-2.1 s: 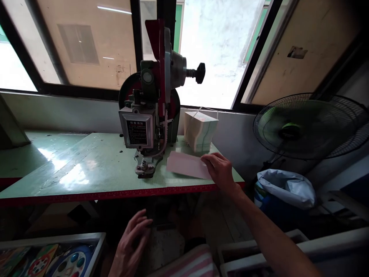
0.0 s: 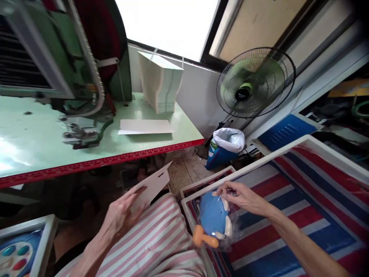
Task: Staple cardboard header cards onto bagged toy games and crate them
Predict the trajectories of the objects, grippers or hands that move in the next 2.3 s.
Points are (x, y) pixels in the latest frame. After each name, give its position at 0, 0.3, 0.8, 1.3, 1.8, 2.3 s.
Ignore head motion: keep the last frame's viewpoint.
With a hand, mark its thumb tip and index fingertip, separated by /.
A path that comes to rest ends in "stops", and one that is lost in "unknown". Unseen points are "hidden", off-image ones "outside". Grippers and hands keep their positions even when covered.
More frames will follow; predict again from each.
white cardboard header card: (150, 189) (158, 207) (159, 205) (154, 200) (151, 197) (153, 202)
bagged blue toy game with orange hammer: (213, 219) (174, 215) (174, 210) (167, 211) (162, 206) (164, 220)
left hand: (146, 205)/(147, 190) (157, 256)/(160, 205) (160, 232)/(163, 214) (159, 221)/(159, 213) (156, 217)/(154, 215) (163, 217)/(162, 210)
right hand: (221, 195)/(225, 198) (190, 180)/(196, 182) (186, 180)/(189, 184) (172, 210)/(171, 196) (165, 202)/(166, 206) (161, 211)/(159, 203)

